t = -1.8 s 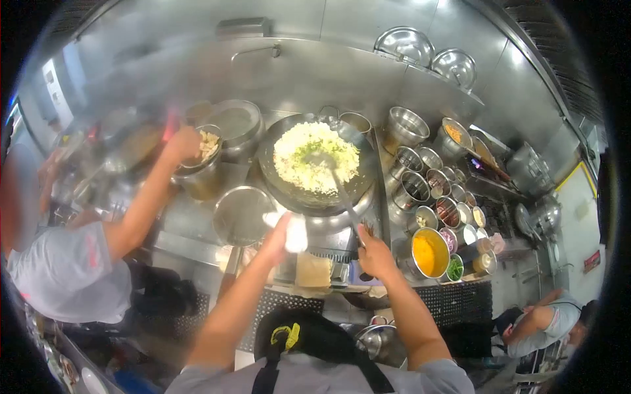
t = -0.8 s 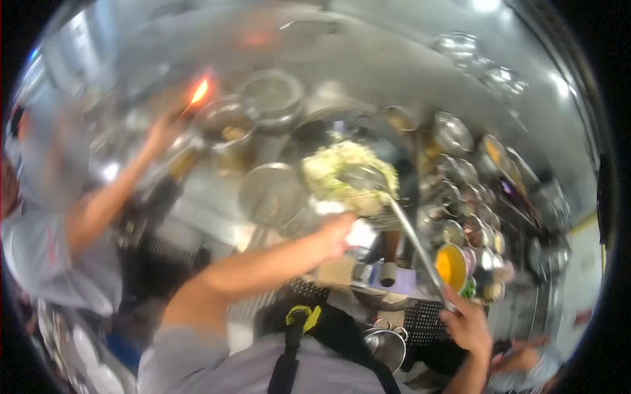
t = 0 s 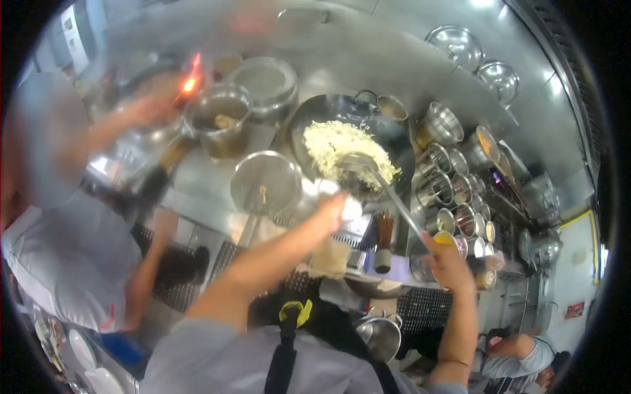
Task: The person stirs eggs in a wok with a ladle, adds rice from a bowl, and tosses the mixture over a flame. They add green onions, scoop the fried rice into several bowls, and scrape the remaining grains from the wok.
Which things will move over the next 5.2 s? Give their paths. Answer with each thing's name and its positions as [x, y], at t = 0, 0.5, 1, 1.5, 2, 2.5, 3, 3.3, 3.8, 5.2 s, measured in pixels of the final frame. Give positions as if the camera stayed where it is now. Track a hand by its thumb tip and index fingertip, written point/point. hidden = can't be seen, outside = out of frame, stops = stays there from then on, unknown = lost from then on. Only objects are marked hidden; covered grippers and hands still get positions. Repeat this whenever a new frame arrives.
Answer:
black wok: [350, 148] [348, 139] [344, 135] [345, 152] [341, 151] [339, 153] [341, 139] [343, 136] [345, 135] [342, 173]
metal ladle with wooden handle: [396, 201] [401, 159] [355, 154] [407, 223] [406, 205] [402, 199] [413, 167] [408, 114] [373, 102] [418, 150]
white cloth: [343, 204] [341, 190] [341, 192] [344, 203] [329, 207] [324, 221] [339, 189] [339, 188] [337, 189] [349, 224]
left hand: [346, 197]/[349, 196] [344, 181]/[345, 187] [344, 180]/[346, 181] [348, 188]/[352, 188] [332, 204]/[338, 207] [328, 213]/[330, 213] [343, 181]/[346, 184] [343, 180]/[345, 183] [342, 180]/[345, 183] [346, 212]/[353, 216]
right hand: [434, 264]/[432, 244] [399, 205]/[407, 187] [372, 198]/[373, 178] [451, 299]/[449, 272] [448, 287]/[448, 262] [419, 275]/[419, 255] [472, 187]/[455, 173] [439, 75]/[442, 87] [397, 59]/[400, 65] [464, 72]/[460, 66]

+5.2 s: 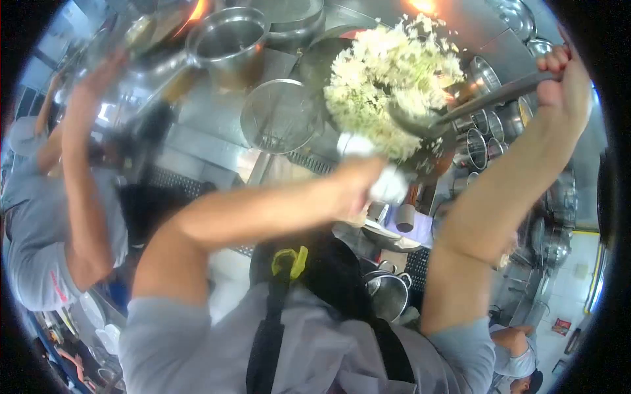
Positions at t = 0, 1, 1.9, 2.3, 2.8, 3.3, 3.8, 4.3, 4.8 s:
black wok: [380, 110] [384, 96] [383, 72] [383, 70] [385, 73] [386, 74] [390, 73] [384, 83] [376, 104]
metal ladle with wooden handle: [478, 102] [454, 65] [445, 51] [447, 68] [432, 50] [423, 43] [491, 61] [443, 70] [452, 66]
white cloth: [380, 175] [358, 179] [372, 129] [374, 133] [373, 133] [372, 132] [370, 133] [355, 133] [345, 184]
left hand: [379, 160]/[385, 165] [370, 169]/[374, 169] [376, 120]/[377, 127] [379, 120]/[381, 124] [379, 119]/[382, 123] [379, 123]/[382, 127] [378, 122]/[381, 124] [375, 146]/[379, 148] [358, 174]/[362, 175]
right hand: [545, 34]/[540, 26] [486, 14]/[488, 25] outside [468, 7]/[474, 19] outside [434, 2]/[440, 12] [508, 24]/[505, 25] [495, 18]/[488, 25] [518, 29]/[514, 25]

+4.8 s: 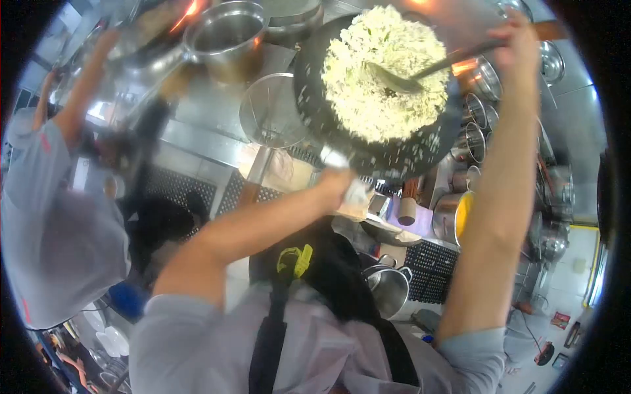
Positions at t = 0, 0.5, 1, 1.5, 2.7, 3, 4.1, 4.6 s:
black wok: [378, 97] [377, 105] [381, 94] [386, 78] [379, 88] [377, 92] [387, 68] [387, 68]
metal ladle with wooden handle: [454, 59] [474, 93] [454, 78] [409, 159] [444, 173] [434, 136] [400, 132] [400, 132]
white cloth: [347, 177] [371, 185] [386, 141] [367, 125] [360, 141] [345, 171] [190, 290] [131, 265]
left hand: [361, 167]/[365, 168] [369, 164]/[375, 167] [386, 136]/[391, 141] [371, 113]/[375, 117] [368, 127]/[374, 133] [360, 161]/[363, 164] [194, 300]/[204, 270] [135, 266]/[137, 255]
right hand: [518, 24]/[515, 21] [517, 24]/[514, 20] [504, 28]/[500, 23] [409, 222]/[402, 204] [473, 246]/[474, 223] [453, 203]/[461, 178] [250, 314]/[237, 303] [140, 296]/[135, 288]

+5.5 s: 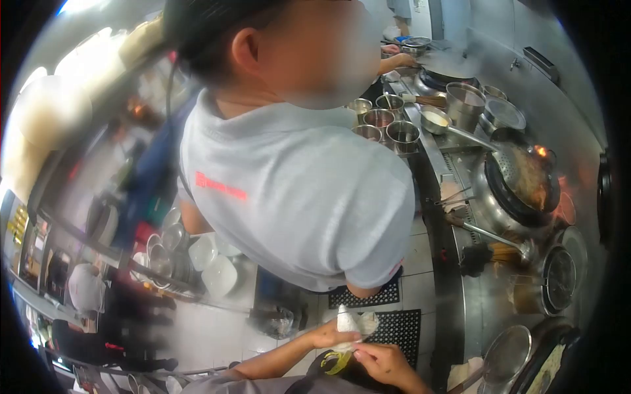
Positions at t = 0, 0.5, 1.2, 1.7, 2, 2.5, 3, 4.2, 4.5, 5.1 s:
black wok: [547, 366] [547, 366] [547, 366] [547, 366] [547, 366] [547, 366] [547, 366] [541, 370] [540, 369] [530, 380]
white cloth: [354, 327] [364, 339] outside outside outside outside outside hidden hidden outside
left hand: [358, 336]/[361, 329] [364, 351]/[375, 341] outside outside outside stops
right hand: [359, 354]/[356, 346] [366, 371]/[365, 361] unknown

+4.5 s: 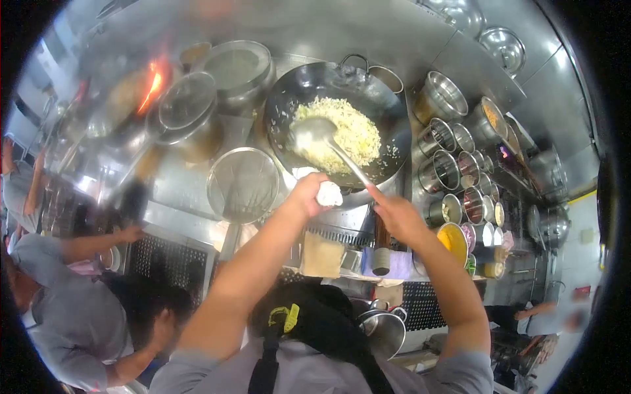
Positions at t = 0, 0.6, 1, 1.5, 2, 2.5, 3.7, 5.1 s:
black wok: [337, 126] [338, 142] [336, 144] [334, 141] [333, 136] [332, 141] [344, 137] [325, 147]
metal ladle with wooden handle: [355, 169] [365, 200] [385, 269] [380, 268] [382, 234] [385, 255] [441, 233] [353, 232]
white cloth: [323, 190] [313, 247] [318, 222] [313, 227] [323, 223] [317, 222] [295, 214] [297, 240]
left hand: [328, 176]/[332, 177] [321, 232]/[326, 232] [319, 210]/[326, 213] [316, 216]/[323, 218] [323, 222]/[331, 224] [320, 212]/[326, 212] [308, 221]/[301, 232] [311, 227]/[312, 231]
right hand: [380, 205]/[373, 183] [395, 231]/[395, 208] [428, 279]/[428, 257] [421, 284]/[423, 266] [426, 252]/[423, 235] [432, 272]/[434, 253] [447, 223]/[450, 237] [333, 289]/[341, 279]

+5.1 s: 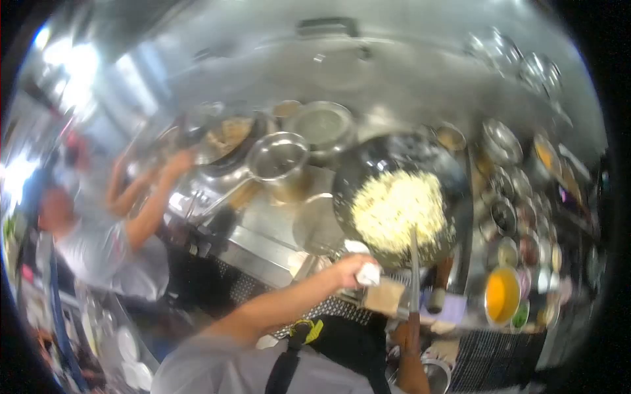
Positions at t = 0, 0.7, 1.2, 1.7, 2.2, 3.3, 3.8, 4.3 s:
black wok: [399, 200] [381, 219] [249, 346] [283, 376] [279, 385] outside outside [337, 386]
metal ladle with wooden handle: [415, 271] [428, 265] [345, 323] [311, 299] [225, 316] [179, 326] [243, 368] [329, 358]
white cloth: [365, 268] [367, 274] outside [371, 362] [341, 353] [323, 374] [365, 365] [381, 350]
left hand: [378, 258]/[378, 262] [374, 264]/[378, 264] outside [358, 366]/[356, 364] [335, 358]/[332, 356] [332, 377]/[326, 375] [360, 369]/[357, 370] [373, 356]/[371, 354]
right hand: [389, 325]/[399, 318] [453, 264]/[457, 272] [352, 340]/[331, 329] [313, 281]/[314, 283] [216, 297]/[228, 296] [201, 319]/[182, 320] [278, 330]/[249, 343] [324, 346]/[325, 351]

